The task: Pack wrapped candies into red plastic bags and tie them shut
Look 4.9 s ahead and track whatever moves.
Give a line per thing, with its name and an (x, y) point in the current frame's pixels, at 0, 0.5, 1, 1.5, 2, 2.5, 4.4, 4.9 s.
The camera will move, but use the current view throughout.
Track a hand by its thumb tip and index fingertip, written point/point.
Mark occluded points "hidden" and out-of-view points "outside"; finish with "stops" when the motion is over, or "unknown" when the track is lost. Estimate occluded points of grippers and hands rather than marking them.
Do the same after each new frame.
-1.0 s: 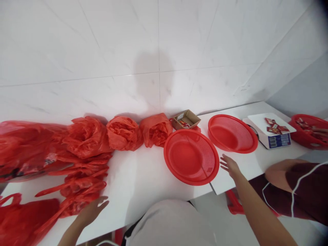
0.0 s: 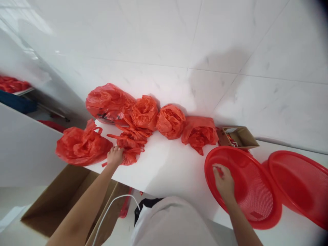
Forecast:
red plastic bag of candies: (125, 159) (168, 186) (176, 180) (180, 180) (181, 179) (185, 183) (176, 180) (175, 180)
left hand: (125, 154)/(126, 152) (167, 172)/(168, 177) (164, 169)/(164, 177) (175, 176)/(180, 170) (168, 172)/(168, 175) (176, 185)/(177, 184) (165, 191)/(165, 192) (163, 188)/(163, 189)
right hand: (216, 168)/(214, 166) (173, 175)/(172, 176) (191, 175)/(192, 179) (185, 176)/(186, 175) (201, 172)/(201, 176) (194, 173)/(192, 170) unknown

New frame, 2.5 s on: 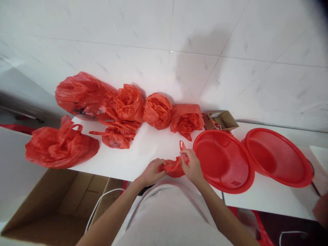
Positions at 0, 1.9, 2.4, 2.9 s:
red plastic bag of candies: (174, 167) (167, 167) stops
left hand: (166, 171)/(166, 170) (156, 178)/(157, 179) (154, 176)/(154, 177) (157, 174)/(158, 176)

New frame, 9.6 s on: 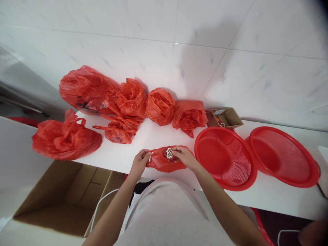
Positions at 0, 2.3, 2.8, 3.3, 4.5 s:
red plastic bag of candies: (167, 161) (170, 173) (166, 165) (170, 171) (166, 162)
right hand: (171, 152)/(169, 153) (163, 171)/(159, 166) (180, 161)/(177, 159) (170, 157)/(165, 162) (180, 152)/(185, 141)

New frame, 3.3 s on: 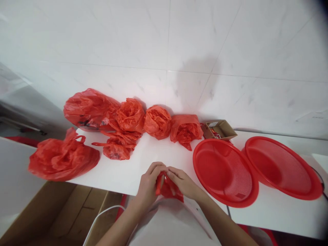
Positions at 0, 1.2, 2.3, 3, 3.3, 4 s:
red plastic bag of candies: (168, 187) (165, 178) (165, 190) (166, 190) (163, 198) (151, 187)
left hand: (160, 176)/(168, 173) (153, 176)/(164, 176) (154, 164)/(160, 165) (155, 178)/(150, 163) (164, 184)/(166, 183) (151, 177)/(154, 178)
right hand: (168, 171)/(163, 177) (178, 166)/(182, 155) (173, 172)/(171, 172) (174, 181)/(168, 178) (170, 182)/(165, 181) (165, 178)/(163, 174)

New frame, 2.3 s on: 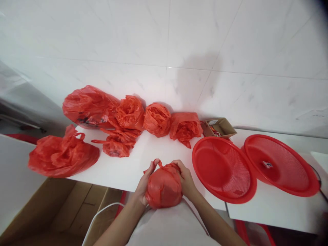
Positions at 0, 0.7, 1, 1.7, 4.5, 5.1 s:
red plastic colander basket: (281, 165) (281, 165) (281, 165) (281, 165) (177, 164) (225, 170)
red plastic bag of candies: (164, 187) (165, 186) (163, 194) (152, 184) (114, 160) (114, 160)
pair of dark red wrapped candies: hidden hidden hidden hidden (161, 151) (207, 154)
left hand: (153, 161)/(159, 162) (154, 174)/(149, 159) (163, 181)/(165, 180) (150, 173)/(153, 175) unknown
right hand: (172, 169)/(170, 169) (172, 177)/(167, 174) (169, 178)/(164, 177) (164, 174)/(162, 170) (201, 195)/(199, 189) (230, 203)/(232, 198)

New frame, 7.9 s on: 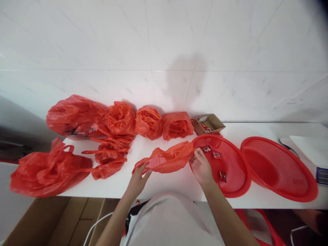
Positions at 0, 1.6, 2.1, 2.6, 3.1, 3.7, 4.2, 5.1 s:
thin red plastic bag: (165, 159) (169, 175) (174, 169) (176, 154) (174, 159) (169, 163) (163, 168) (168, 165)
pair of dark red wrapped candies: (204, 149) (204, 149) (204, 149) (206, 149) (203, 153) (176, 159) (166, 170) (168, 167)
left hand: (152, 170)/(151, 162) (142, 166)/(146, 166) (154, 164)/(156, 160) (155, 157)/(159, 157) (156, 163)/(156, 161) (159, 169)/(158, 162) (156, 175)/(154, 165) (158, 174)/(156, 164)
right hand: (195, 151)/(194, 154) (165, 171)/(163, 168) (202, 151)/(197, 146) (204, 151)/(204, 149) (202, 154)/(201, 152) (175, 157)/(175, 157) (174, 169)/(171, 163) (200, 171)/(199, 168)

